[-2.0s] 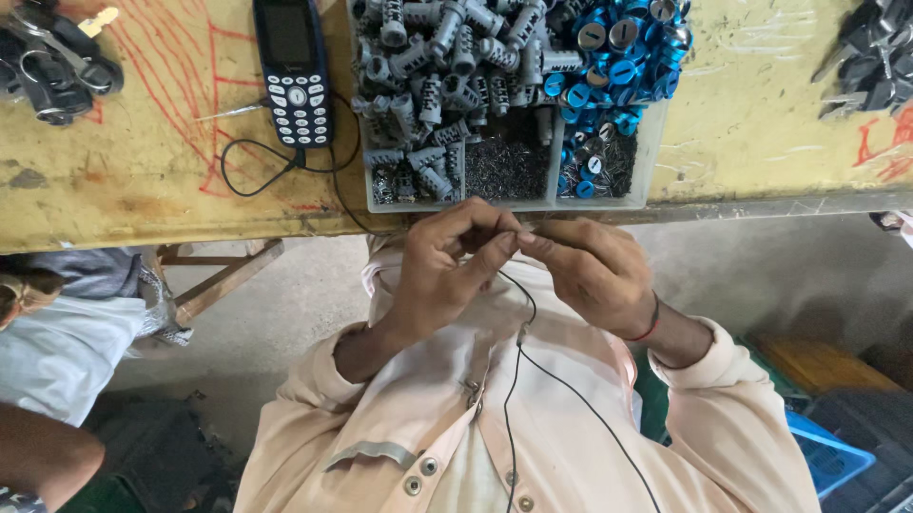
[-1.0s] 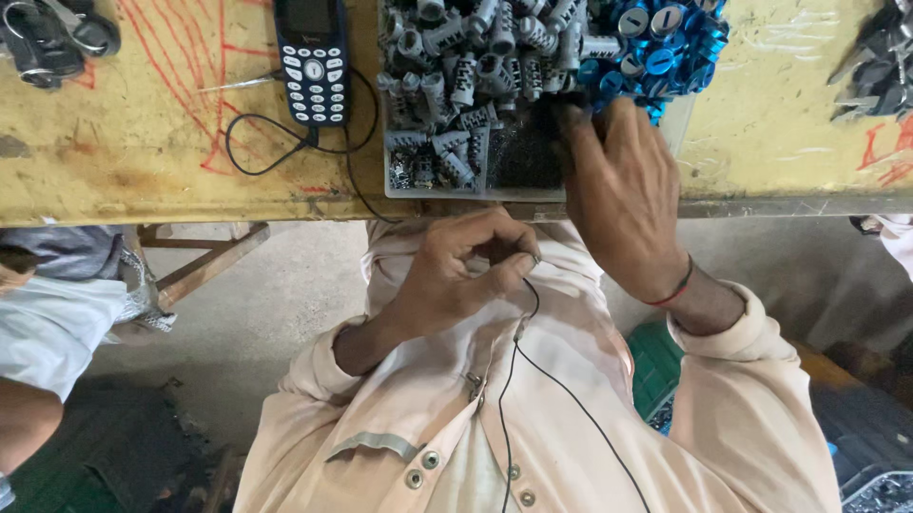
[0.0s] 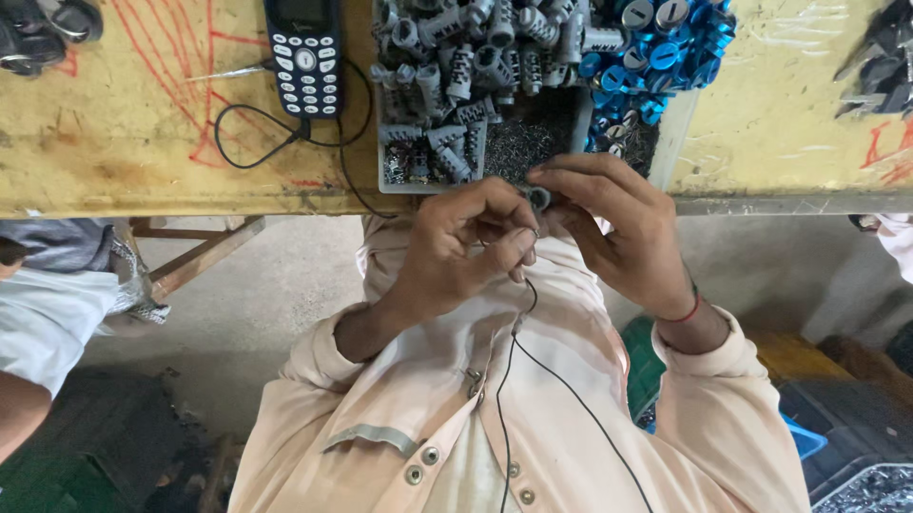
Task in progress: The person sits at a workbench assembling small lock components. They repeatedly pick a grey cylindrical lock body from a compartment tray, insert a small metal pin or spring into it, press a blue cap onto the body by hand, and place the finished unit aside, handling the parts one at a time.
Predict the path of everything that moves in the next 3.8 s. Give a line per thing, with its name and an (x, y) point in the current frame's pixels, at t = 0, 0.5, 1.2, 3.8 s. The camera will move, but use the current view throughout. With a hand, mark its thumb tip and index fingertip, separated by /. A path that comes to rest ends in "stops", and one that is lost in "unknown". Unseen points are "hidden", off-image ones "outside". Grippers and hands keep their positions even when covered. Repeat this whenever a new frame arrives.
grey cylindrical lock body: (536, 198) (532, 223) (539, 244) (523, 248)
left hand: (526, 236)/(528, 229) (517, 228)/(512, 227) (531, 261)/(530, 237) (525, 269)/(536, 234)
right hand: (561, 209)/(545, 181) (567, 217)/(546, 204) (617, 142)/(622, 132) (837, 69)/(831, 87)

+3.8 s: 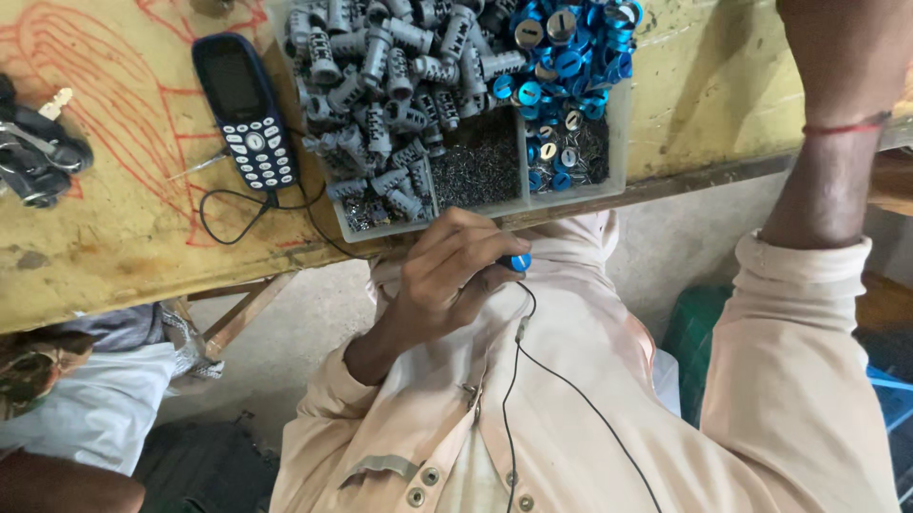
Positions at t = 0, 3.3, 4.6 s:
left hand: (518, 278)/(517, 244) (372, 227)/(374, 205) (448, 226)/(438, 218)
right hand: outside/(830, 13) (470, 121)/(489, 102) (531, 169)/(536, 156)

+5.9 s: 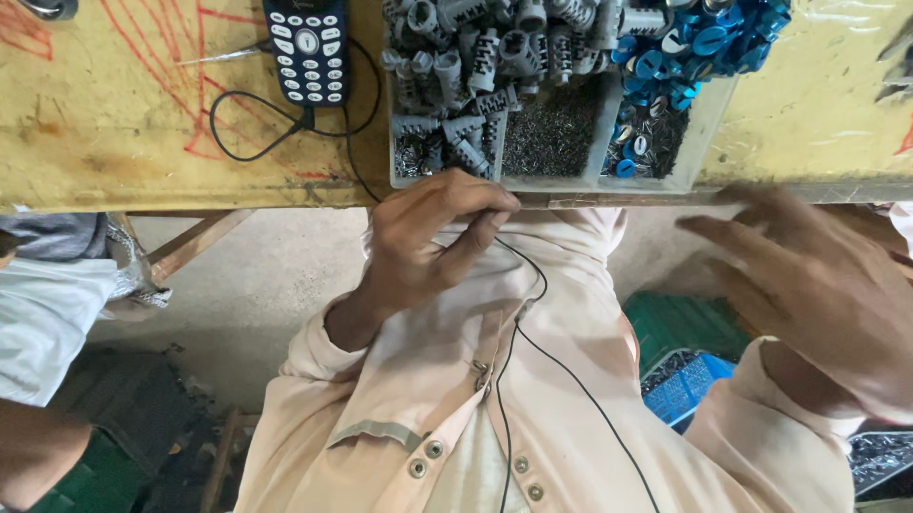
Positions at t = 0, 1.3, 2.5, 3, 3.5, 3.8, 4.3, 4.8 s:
left hand: (502, 211)/(503, 199) (552, 211)/(567, 187) (541, 228)/(540, 216) (551, 236)/(551, 224) stops
right hand: (704, 267)/(697, 230) (583, 206)/(578, 194) (657, 160)/(662, 144) (676, 154)/(685, 146) (681, 157)/(690, 155) (672, 162)/(677, 162) (565, 240)/(580, 227) (569, 247)/(580, 236)

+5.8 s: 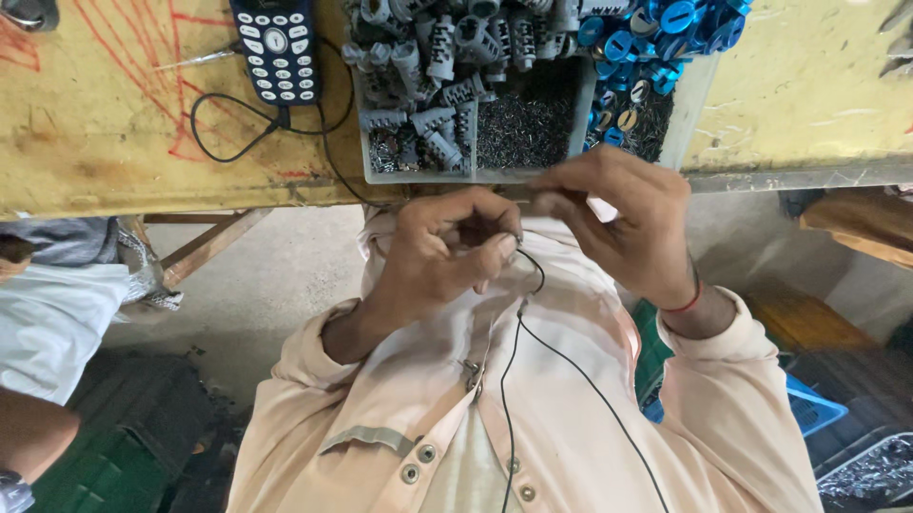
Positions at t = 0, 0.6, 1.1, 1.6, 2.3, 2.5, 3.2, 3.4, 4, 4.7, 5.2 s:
grey cylindrical lock body: hidden (532, 205) (534, 217) (540, 204) (545, 245) (544, 243) (559, 230) (557, 232) (528, 244) (528, 235) (545, 237)
blue lock cap: hidden hidden hidden hidden hidden (670, 122) (584, 233) (566, 231) (543, 249) (546, 239) (563, 241)
left hand: (507, 244)/(512, 234) (507, 228)/(512, 219) (517, 225)/(502, 222) (536, 248)/(526, 211) (539, 264)/(538, 238) (540, 262)/(540, 235) (540, 250)/(539, 244) (542, 254)/(531, 254) (543, 265)/(547, 226) (536, 252)/(546, 215) (555, 254)/(563, 219)
right hand: (543, 203)/(541, 181) (547, 207)/(552, 168) (543, 214)/(536, 192) (556, 213)/(553, 193) (668, 130)/(666, 118) (680, 132)/(677, 114) (606, 236)/(607, 219) (582, 230)/(593, 219) unknown

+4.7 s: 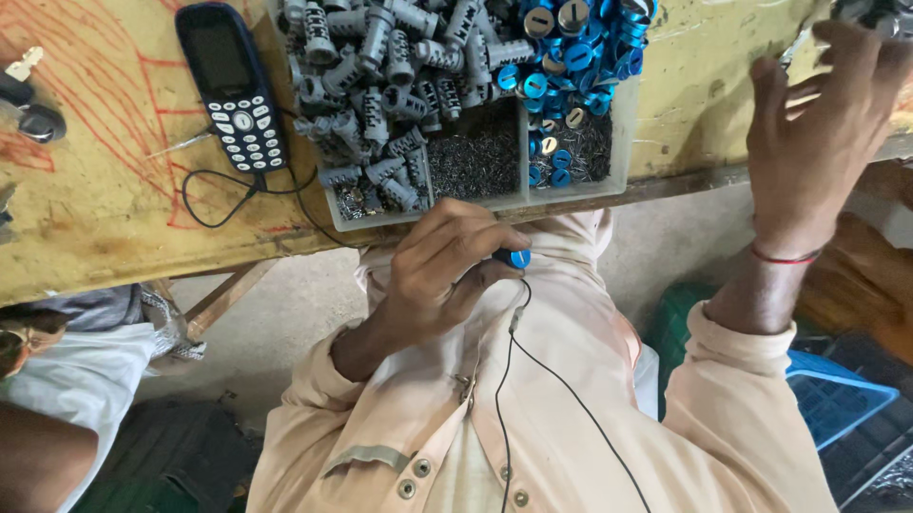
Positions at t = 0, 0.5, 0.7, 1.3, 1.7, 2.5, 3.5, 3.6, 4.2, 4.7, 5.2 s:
black-headed key: hidden (778, 64) (765, 58) (582, 241) (551, 252) hidden hidden hidden hidden hidden hidden
left hand: (515, 271)/(515, 237) (534, 271)/(532, 238) (532, 271)/(530, 240) (521, 262)/(519, 229) (513, 263)/(520, 230) (380, 232)/(377, 216) (363, 218)/(372, 201) (379, 210)/(371, 201) (437, 223)/(440, 206) (499, 219)/(508, 197) (504, 238)/(501, 218)
right hand: (768, 93)/(802, 56) (801, 84)/(815, 46) (782, 84)/(783, 69) (614, 230)/(596, 221) (576, 246)/(548, 210) (564, 193)/(558, 177) (503, 173)/(515, 160) (500, 170)/(515, 156) (524, 177)/(520, 182) (541, 207)/(525, 212) (524, 217)/(526, 190)

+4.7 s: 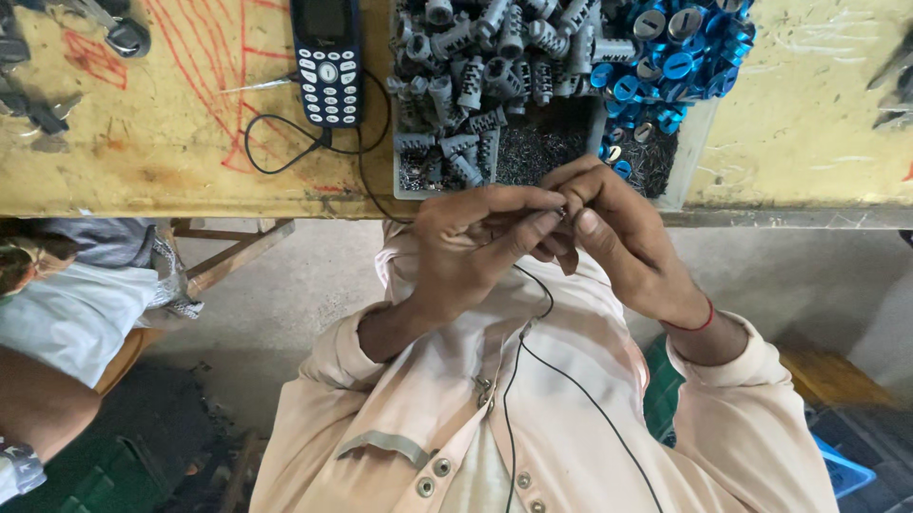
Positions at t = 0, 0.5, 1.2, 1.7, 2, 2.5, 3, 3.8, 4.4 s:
left hand: (543, 220)/(556, 199) (542, 240)/(543, 220) (542, 248)/(542, 236) (558, 236)/(560, 221) (543, 240)/(551, 227) (543, 252)/(548, 239) (526, 308)/(530, 303) (523, 262)/(514, 258) (532, 254)/(515, 254)
right hand: (586, 215)/(567, 219) (567, 222)/(572, 197) (648, 179)/(657, 169) (606, 231)/(624, 219) (572, 246)/(578, 234) (560, 245)/(565, 238) (503, 212)/(511, 176) (557, 249)/(545, 231) (574, 255)/(546, 239)

